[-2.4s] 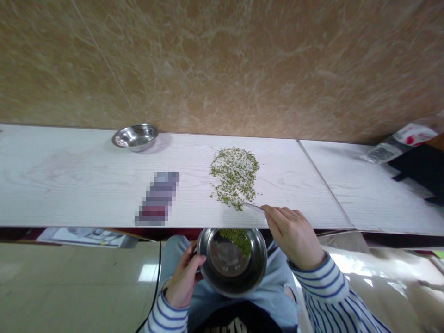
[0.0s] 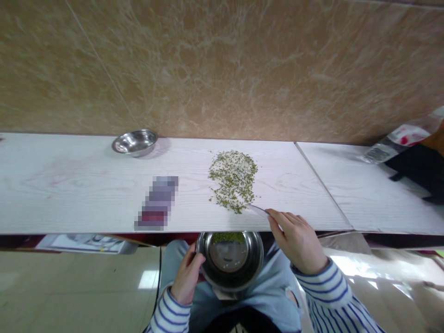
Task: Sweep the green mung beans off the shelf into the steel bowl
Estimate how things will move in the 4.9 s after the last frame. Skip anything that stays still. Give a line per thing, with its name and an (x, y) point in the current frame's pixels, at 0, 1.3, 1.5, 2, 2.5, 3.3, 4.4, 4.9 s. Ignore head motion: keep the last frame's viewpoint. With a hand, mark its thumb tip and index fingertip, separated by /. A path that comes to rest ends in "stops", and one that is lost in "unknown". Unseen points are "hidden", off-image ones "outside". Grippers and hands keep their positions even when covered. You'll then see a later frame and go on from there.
clear plastic scraper: (257, 211) (246, 212) (250, 215) (250, 218) (253, 219) (248, 224) (249, 217) (248, 219)
right hand: (272, 217)/(265, 211) (260, 219)/(254, 213) (262, 221)/(256, 215) (265, 226)/(258, 220) (268, 227)/(261, 221) (264, 232)/(256, 226) (264, 225)/(257, 218) (263, 225)/(255, 219)

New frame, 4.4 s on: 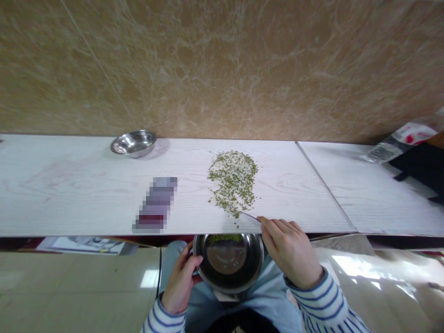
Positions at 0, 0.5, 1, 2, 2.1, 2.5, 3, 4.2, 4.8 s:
large steel bowl: (228, 260) (228, 259) (230, 261) (231, 261) (231, 262) (230, 262) (230, 263) (232, 263) (231, 269)
clear plastic scraper: (249, 219) (248, 221) (246, 224) (244, 226) (244, 226) (240, 226) (234, 231) stops
right hand: (264, 228)/(257, 220) (263, 228)/(256, 222) (262, 230)/(255, 224) (260, 232)/(252, 226) (260, 232)/(252, 226) (256, 234)/(248, 227) (250, 238)/(242, 232) stops

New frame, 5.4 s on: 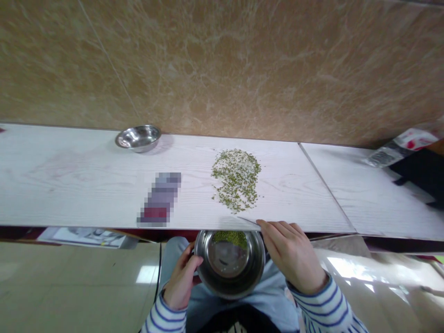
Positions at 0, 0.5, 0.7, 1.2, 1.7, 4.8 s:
large steel bowl: (230, 262) (230, 264) (228, 267) (234, 269) (233, 264) (225, 251)
clear plastic scraper: (248, 222) (254, 221) (253, 221) (256, 222) (256, 221) (262, 158)
left hand: (204, 256)/(201, 243) (203, 257)/(200, 244) (202, 257)/(199, 242) (207, 260)/(205, 243) (208, 258)/(204, 243) (195, 241)/(192, 236)
right hand: (265, 230)/(257, 223) (270, 229)/(261, 222) (271, 230)/(263, 222) (273, 231)/(265, 223) (273, 231)/(264, 223) (270, 162)/(268, 161)

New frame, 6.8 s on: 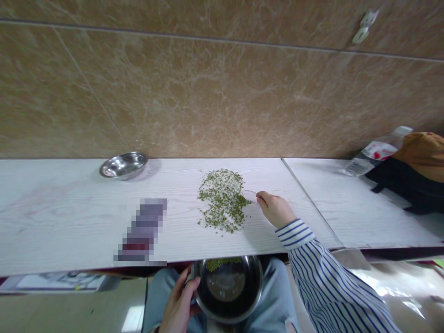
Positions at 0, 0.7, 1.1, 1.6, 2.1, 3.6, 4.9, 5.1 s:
large steel bowl: (227, 287) (227, 286) (229, 286) (231, 286) (233, 287) stops
clear plastic scraper: (250, 195) (257, 194) (253, 199) (249, 209) (258, 211) (258, 215) (254, 227) (253, 223)
left hand: (196, 274)/(193, 265) (197, 275)/(195, 265) (197, 275)/(195, 265) (200, 275)/(197, 265) (204, 276)/(198, 265) (205, 275)/(200, 265) (206, 277)/(203, 267) (209, 277)/(205, 266)
right hand: (259, 198)/(256, 198) (267, 197)/(264, 196) (262, 202)/(259, 201) (259, 213)/(254, 211) (269, 218)/(264, 214) (270, 222)/(264, 219) (262, 224)/(257, 223) (264, 222)/(259, 221)

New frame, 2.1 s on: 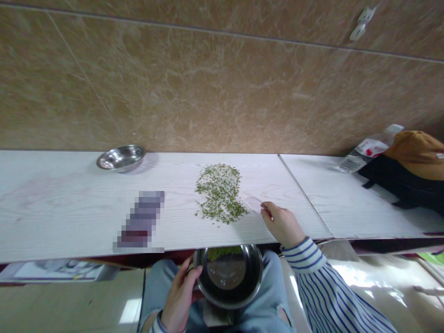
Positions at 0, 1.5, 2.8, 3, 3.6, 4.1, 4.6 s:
clear plastic scraper: (254, 203) (254, 208) (249, 218) (249, 215) (250, 216) (254, 217) (255, 219)
right hand: (264, 210)/(260, 207) (264, 214)/(259, 211) (257, 215)/(252, 215) (259, 214)/(254, 213) (261, 217)/(257, 215) (266, 221)/(261, 218) (268, 222)/(263, 220)

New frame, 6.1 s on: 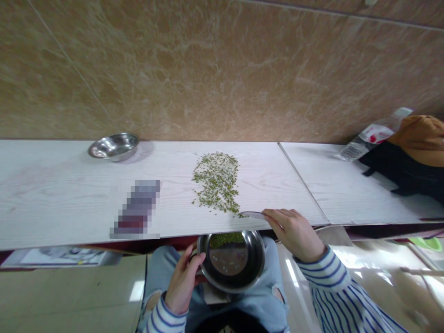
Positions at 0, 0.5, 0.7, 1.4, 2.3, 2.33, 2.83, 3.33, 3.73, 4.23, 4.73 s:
large steel bowl: (230, 259) (231, 260) (231, 259) (230, 259) (229, 260) (229, 260) (232, 261) (231, 261) (230, 261) (219, 259) (216, 259)
clear plastic scraper: (253, 216) (251, 217) (250, 217) (248, 215) (245, 217) (245, 217) (239, 220) (237, 227) (234, 217) (220, 211) (215, 224)
right hand: (266, 216)/(261, 214) (266, 218)/(260, 215) (263, 219)/(258, 216) (261, 218)/(256, 215) (258, 219)/(253, 216) (257, 219)/(252, 217) (252, 221)/(246, 219) (251, 227)/(245, 225) (246, 221)/(242, 218) (231, 214)/(227, 211) (228, 223)/(224, 222)

